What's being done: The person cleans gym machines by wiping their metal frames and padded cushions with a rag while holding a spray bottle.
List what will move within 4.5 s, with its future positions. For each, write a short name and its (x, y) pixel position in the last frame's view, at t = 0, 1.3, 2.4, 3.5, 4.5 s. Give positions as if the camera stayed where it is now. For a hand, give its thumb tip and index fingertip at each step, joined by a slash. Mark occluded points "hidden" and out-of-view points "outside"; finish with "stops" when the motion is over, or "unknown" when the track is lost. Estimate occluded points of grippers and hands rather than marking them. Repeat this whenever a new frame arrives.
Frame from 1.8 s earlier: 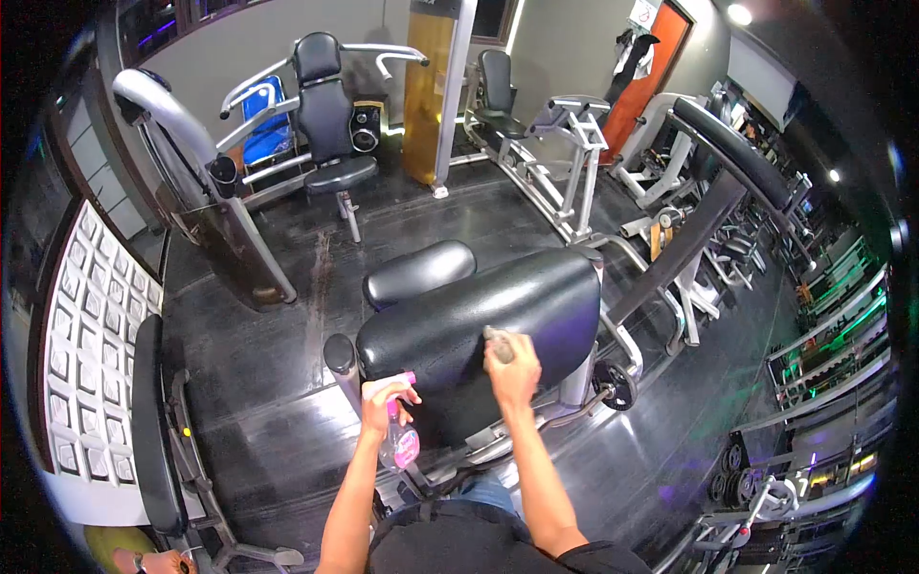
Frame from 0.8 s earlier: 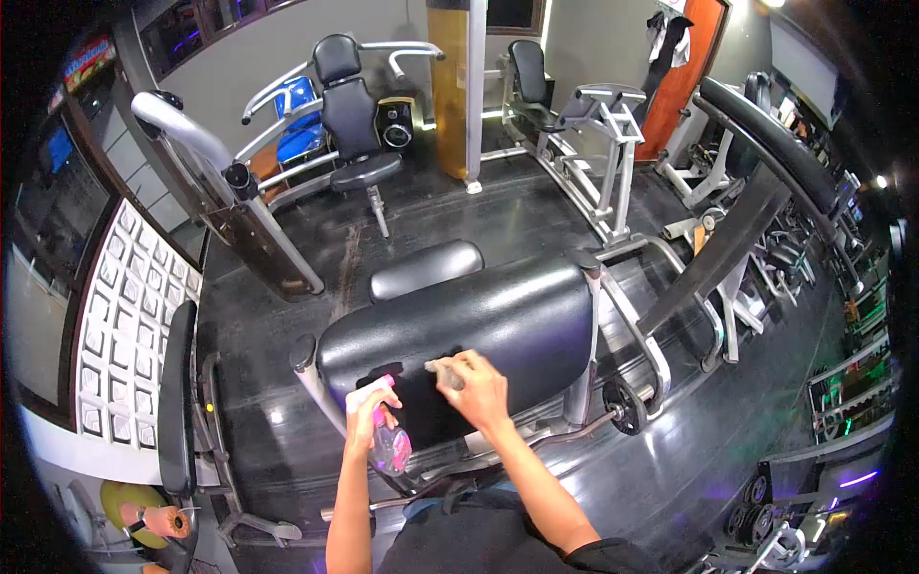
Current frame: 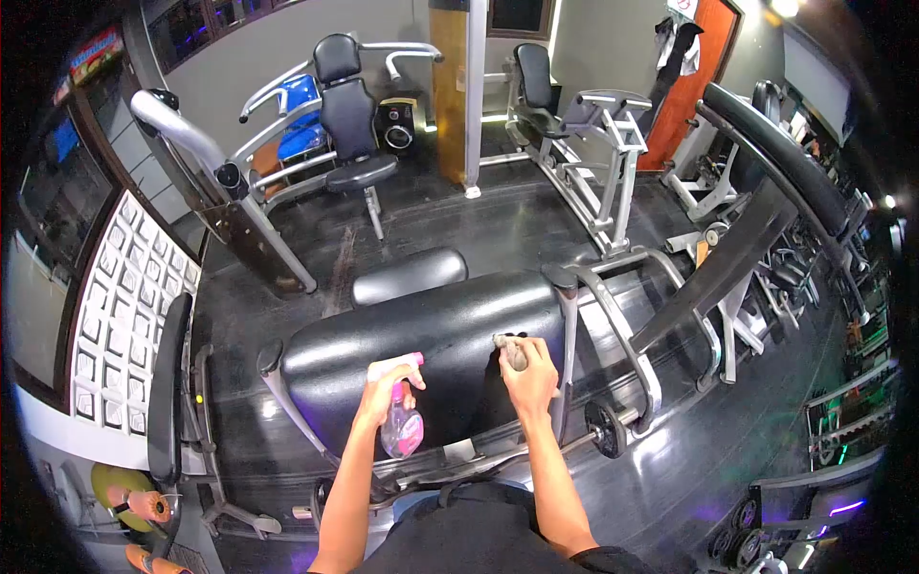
clear spray bottle with pink nozzle: (401, 416) (412, 421) (472, 401) (477, 398) (474, 424)
beige cleaning rag: (511, 350) (539, 336) (552, 355) (559, 360) (556, 371)
left hand: (407, 365)/(420, 365) (419, 371)/(431, 373) (491, 358)/(499, 361) (490, 353)/(491, 373) (502, 377)/(502, 387)
right hand: (500, 353)/(506, 340) (530, 334)/(537, 321) (547, 349)/(556, 338) (556, 349)/(563, 343) (556, 366)/(566, 360)

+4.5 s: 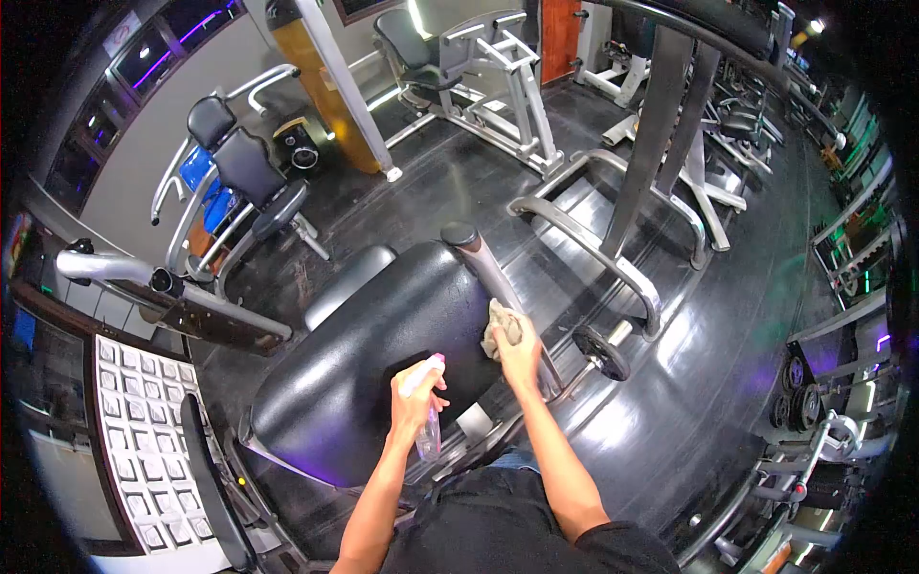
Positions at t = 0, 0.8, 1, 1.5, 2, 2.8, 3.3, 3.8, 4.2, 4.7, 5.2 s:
clear spray bottle with pink nozzle: (429, 419) (412, 453) (411, 452) (406, 456) (397, 468) (359, 498) (344, 505) (333, 510) (338, 514) (326, 537) (313, 544)
beige cleaning rag: (501, 329) (468, 346) (445, 376) (427, 388) (451, 358) (392, 408) (404, 393) (395, 403) (353, 452) (345, 446) (345, 440)
left hand: (437, 362)/(444, 370) (393, 404)/(408, 398) (394, 406)/(410, 402) (390, 416)/(405, 416) (379, 429)/(397, 431) (342, 463)/(360, 463) (330, 470)/(344, 462) (315, 474)/(327, 462) (316, 482)/(326, 467) (304, 508)/(315, 497) (295, 515)/(312, 515)
right hand: (497, 325)/(507, 313) (463, 352)/(469, 333) (446, 383)/(444, 359) (426, 392)/(423, 372) (443, 361)/(446, 343) (387, 407)/(388, 391) (396, 393)/(398, 380) (386, 406)/(380, 391) (355, 452)/(339, 441) (341, 445)/(333, 430) (337, 435)/(336, 426)

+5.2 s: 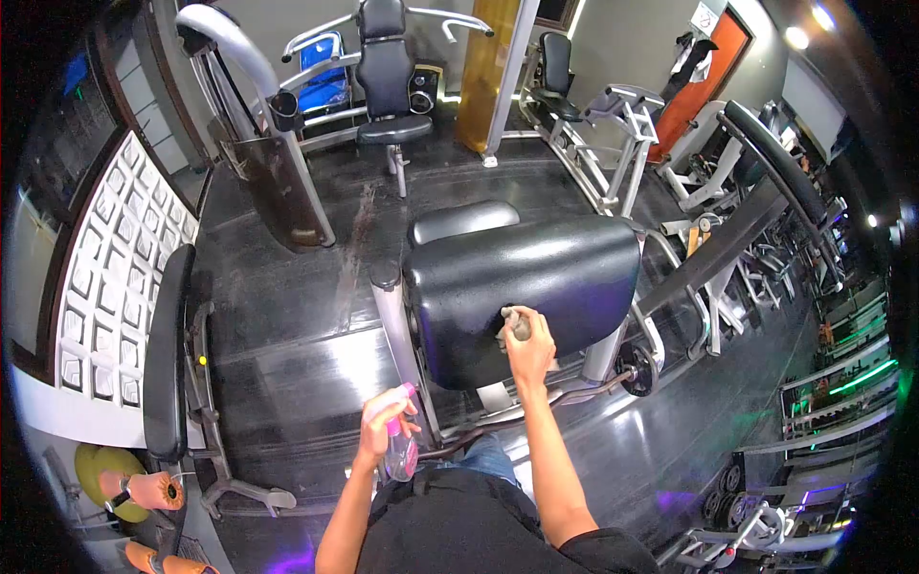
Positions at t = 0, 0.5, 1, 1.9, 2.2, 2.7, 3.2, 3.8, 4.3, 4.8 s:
clear spray bottle with pink nozzle: (399, 442) (391, 435) (388, 440) (368, 444) (360, 448) (357, 444) (377, 441) (403, 444) (419, 449) (465, 436)
beige cleaning rag: (515, 326) (466, 344) (455, 369) (471, 318) (459, 352) (462, 360) (444, 366) (468, 356) (506, 356) (492, 359)
left hand: (400, 397)/(412, 404) (393, 391)/(407, 382) (386, 397)/(400, 386) (366, 400)/(377, 404) (357, 405)/(368, 407) (354, 401)/(365, 404) (382, 397)/(393, 397) (409, 399)/(420, 398) (425, 404)/(434, 399) (462, 391)/(469, 388)
right hand: (507, 319)/(514, 309) (459, 339)/(463, 324) (449, 369)/(447, 350) (417, 322)/(415, 317) (417, 357)/(421, 353) (467, 367)/(452, 355) (449, 375)/(435, 352) (468, 354)/(475, 335) (509, 355)/(508, 339) (492, 359)/(494, 343)

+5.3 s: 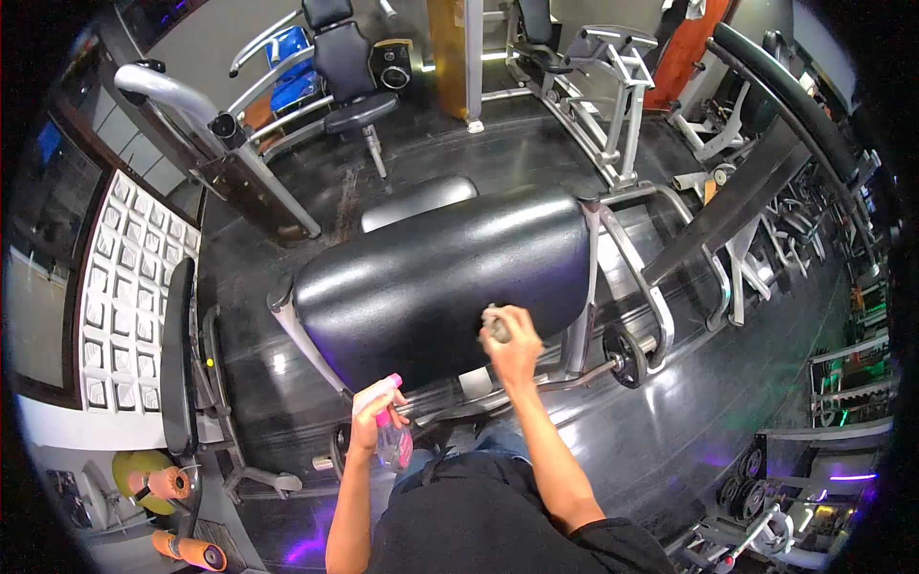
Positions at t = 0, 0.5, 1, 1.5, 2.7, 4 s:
clear spray bottle with pink nozzle: (392, 433) (419, 416) (449, 401) (453, 395) (506, 367) (528, 356)
beige cleaning rag: (495, 326) (510, 330) (490, 343) (552, 306) (567, 313) (574, 313)
left hand: (387, 388)/(401, 387) (412, 371)/(424, 378) (444, 356)/(455, 358) (449, 351)/(461, 346) (507, 327)/(516, 325) (543, 316)/(544, 315)
right hand: (488, 328)/(490, 311) (506, 331)/(505, 314) (491, 347)/(487, 326) (542, 305)/(552, 287) (560, 309)/(568, 296) (578, 303)/(583, 295)

